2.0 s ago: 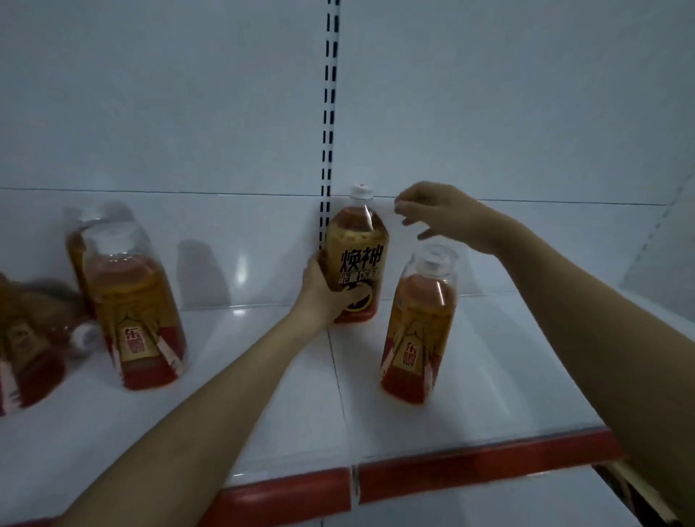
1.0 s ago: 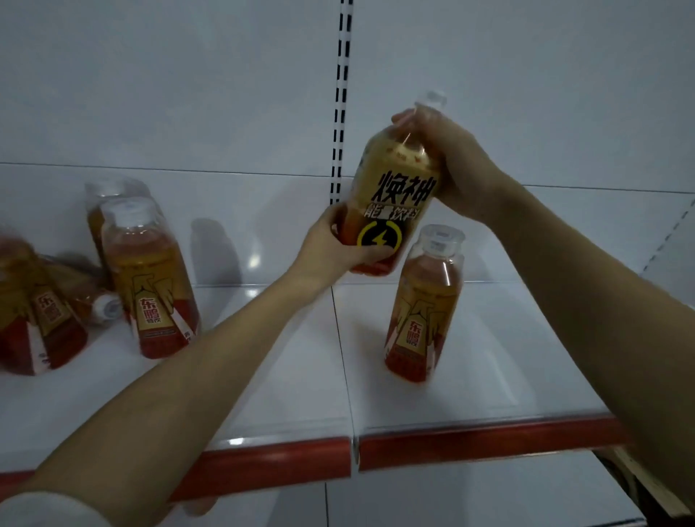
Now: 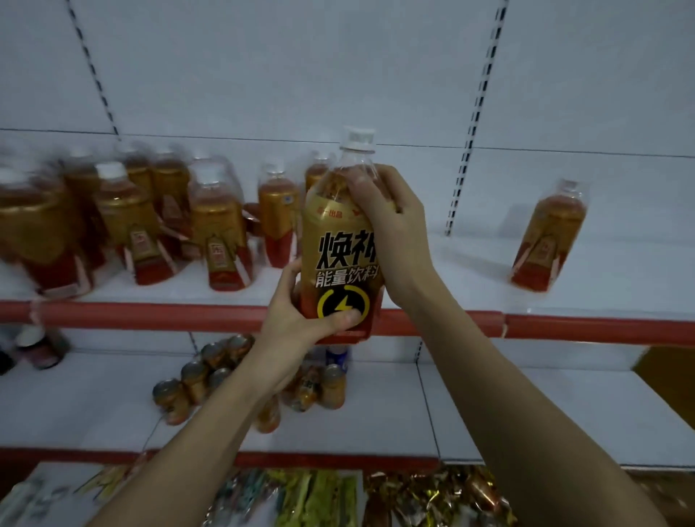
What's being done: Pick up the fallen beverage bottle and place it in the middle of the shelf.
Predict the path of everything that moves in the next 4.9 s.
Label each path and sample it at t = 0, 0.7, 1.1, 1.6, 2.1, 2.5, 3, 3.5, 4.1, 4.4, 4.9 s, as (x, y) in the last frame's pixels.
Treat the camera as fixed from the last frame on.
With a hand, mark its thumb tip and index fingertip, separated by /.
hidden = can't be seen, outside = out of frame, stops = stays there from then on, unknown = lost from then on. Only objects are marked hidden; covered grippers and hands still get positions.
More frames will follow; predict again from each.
large gold energy drink bottle with lightning logo: (343, 244) (121, 238) outside outside outside outside outside outside stops
left hand: (360, 321)/(327, 258) (129, 294)/(136, 254) outside/(21, 232) outside outside outside outside outside outside outside outside
right hand: (350, 176)/(347, 180) (86, 164)/(101, 176) outside outside outside outside outside outside outside outside outside

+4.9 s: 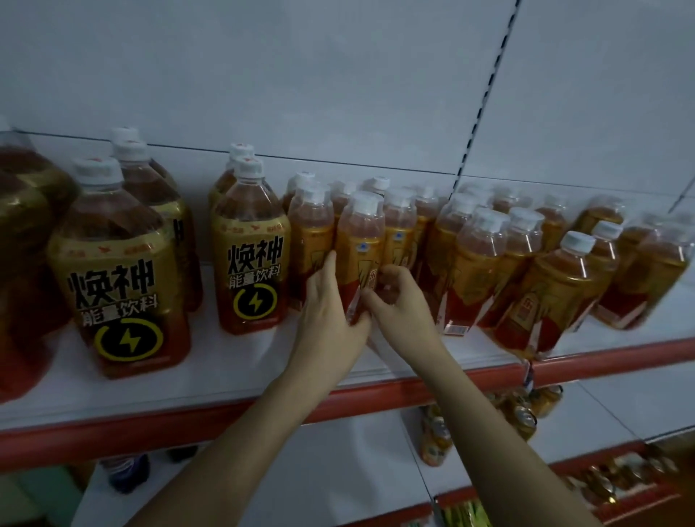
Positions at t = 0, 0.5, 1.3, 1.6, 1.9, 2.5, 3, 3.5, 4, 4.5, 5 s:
gold and red drink bottle with clear cap cover: (359, 252) (358, 255) (361, 270) (362, 280) (372, 288) (300, 256) (294, 205) (342, 265) (349, 263) (324, 259) (313, 258)
gold and red drink bottle with clear cap cover: (397, 237) (397, 237) (397, 237) (397, 237) (397, 237) (397, 237) (397, 237) (415, 270) (432, 268) stops
left hand: (370, 308)/(331, 248) (371, 314)/(336, 259) (404, 312)/(336, 275) (421, 313)/(352, 266) (417, 300)/(360, 231) (351, 248)/(266, 146) (339, 198)/(261, 84) (385, 264)/(325, 167) (393, 263)/(330, 186) (322, 251)/(337, 191) (339, 242)/(338, 174)
right hand: (363, 288)/(376, 268) (380, 318)/(379, 279) (396, 316)/(387, 301) (379, 330)/(369, 289) (362, 357)/(365, 302) (319, 311)/(303, 251) (297, 227)/(322, 204) (398, 252)/(443, 215) (358, 313)/(382, 256) (319, 294)/(341, 244) (318, 289)/(334, 265)

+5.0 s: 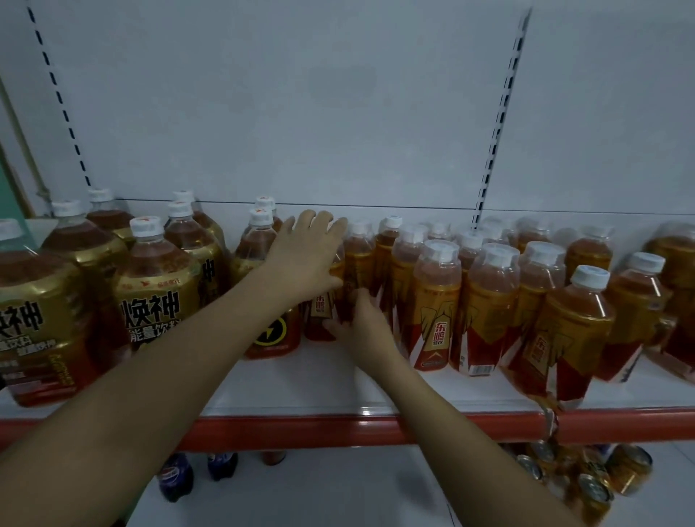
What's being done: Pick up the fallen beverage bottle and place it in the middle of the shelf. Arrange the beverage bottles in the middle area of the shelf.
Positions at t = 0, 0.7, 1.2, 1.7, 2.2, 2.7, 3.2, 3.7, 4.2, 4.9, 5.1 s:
gold and red drink bottle with clear cap cover: (324, 291) (322, 253) stops
gold and red drink bottle with bare white cap: (565, 337) (565, 337) (565, 337) (573, 323) (541, 338) (383, 318) (336, 301) (328, 295) (327, 304) stops
gold and red drink bottle with clear cap cover: (530, 299) (530, 299) (530, 299) (530, 299) (530, 299) (530, 299) (530, 299) (530, 299) (530, 299) (552, 310) (580, 303)
left hand: (342, 277)/(342, 217) (547, 349)/(559, 338) (642, 375)/(621, 342) (613, 358)/(561, 290) (631, 343)/(559, 269) (425, 324)/(381, 264) (344, 314)/(314, 257) (365, 307)/(340, 259) (568, 276)/(559, 230) (585, 313)/(574, 243) (606, 313)/(627, 250)
right hand: (327, 320)/(345, 298) (565, 306)/(557, 315) (671, 374)/(673, 374) (578, 395)/(591, 338) (557, 396)/(552, 328) (376, 370)/(399, 309) (325, 336)/(332, 300) (358, 338)/(362, 300) (571, 302)/(584, 276) (525, 348)/(530, 305) (542, 342)/(550, 300)

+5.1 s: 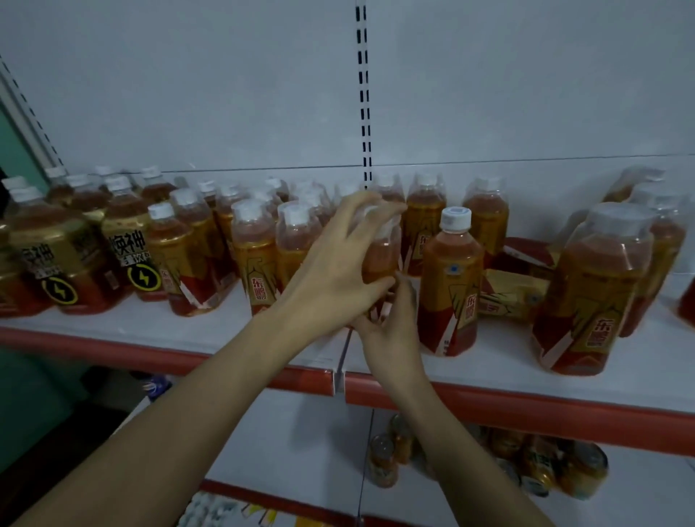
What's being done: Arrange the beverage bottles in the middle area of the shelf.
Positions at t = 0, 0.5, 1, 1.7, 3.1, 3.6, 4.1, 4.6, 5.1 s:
gold and red drink bottle with clear cap cover: (257, 259) (257, 259) (257, 259) (257, 259) (257, 256) (273, 254) (259, 258) (257, 272) (257, 272)
gold and red drink bottle with clear cap cover: (378, 266) (331, 278) (173, 270) (204, 259) (228, 255) stops
gold and red drink bottle with clear cap cover: (296, 244) (296, 244) (296, 244) (296, 244) (296, 244) (348, 263) (354, 253) (323, 241) (323, 241)
gold and red drink bottle with clear cap cover: hidden hidden hidden (289, 228) (289, 228) (289, 228) (289, 228) (309, 251) (304, 251)
left hand: (390, 277)/(401, 206) (362, 267)/(329, 169) (194, 243)/(146, 170) (216, 244)/(195, 196) (263, 288)/(230, 223) (286, 289)/(234, 227) (288, 291)/(221, 226) (284, 193)/(297, 177) (279, 183)/(300, 166)
right hand: (345, 306)/(379, 264) (319, 322)/(357, 272) (174, 303)/(215, 257) (212, 274)/(233, 247) (292, 275)/(328, 244) (324, 290)/(366, 253) (339, 280)/(380, 239) (286, 221)/(301, 184) (276, 220)/(305, 184)

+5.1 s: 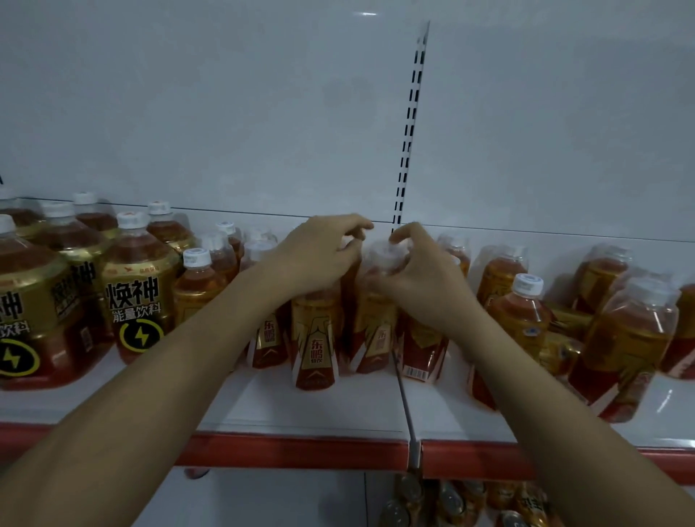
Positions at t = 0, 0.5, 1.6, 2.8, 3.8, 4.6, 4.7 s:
gold and red drink bottle with clear cap cover: (316, 331) hidden (258, 320) (258, 330) stops
gold and red drink bottle with clear cap cover: (377, 308) (341, 347) (338, 327) (380, 332) (379, 323) (323, 327) (313, 328)
left hand: (358, 238)/(374, 222) (376, 370)/(310, 268) (278, 339)/(253, 286) (300, 236)/(315, 239) (402, 293)/(393, 248) (325, 321)/(360, 267) (311, 320)/(343, 270)
right hand: (361, 277)/(388, 241) (312, 288)/(340, 254) (309, 338)/(347, 291) (332, 260)/(328, 239) (381, 306)/(407, 266) (301, 364)/(352, 292) (293, 361)/(340, 295)

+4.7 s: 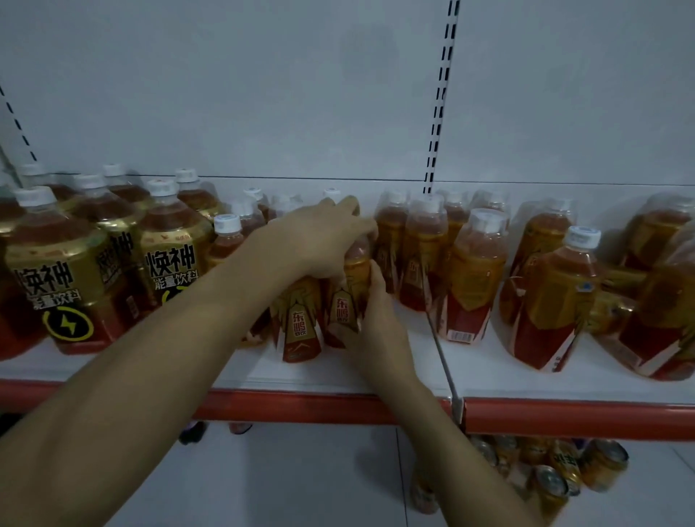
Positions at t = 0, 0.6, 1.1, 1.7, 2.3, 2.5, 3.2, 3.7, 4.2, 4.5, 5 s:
gold and red drink bottle with clear cap cover: (472, 277) (472, 277) (472, 277) (472, 277) (472, 277) (472, 277) (480, 280) (472, 251) (460, 267) (421, 234) (387, 262)
gold and red drink bottle with clear cap cover: (347, 291) (346, 277) stops
left hand: (347, 282)/(377, 230) (416, 268)/(424, 232) (408, 181)/(417, 161) (392, 215)/(396, 197) (386, 204)/(368, 196) (392, 192)/(378, 184) (508, 283)/(470, 224) (501, 238)/(458, 191) (511, 253)/(497, 168) (455, 224)/(446, 145) (403, 255)/(396, 194)
right hand: (330, 324)/(374, 257) (447, 300)/(435, 317) (428, 171)/(434, 166) (398, 201)/(410, 192) (385, 218)/(391, 207) (399, 172)/(406, 173) (466, 219)/(465, 208) (493, 283)/(495, 218) (449, 328)/(461, 269) (469, 240)/(460, 237) (384, 299)/(398, 267)

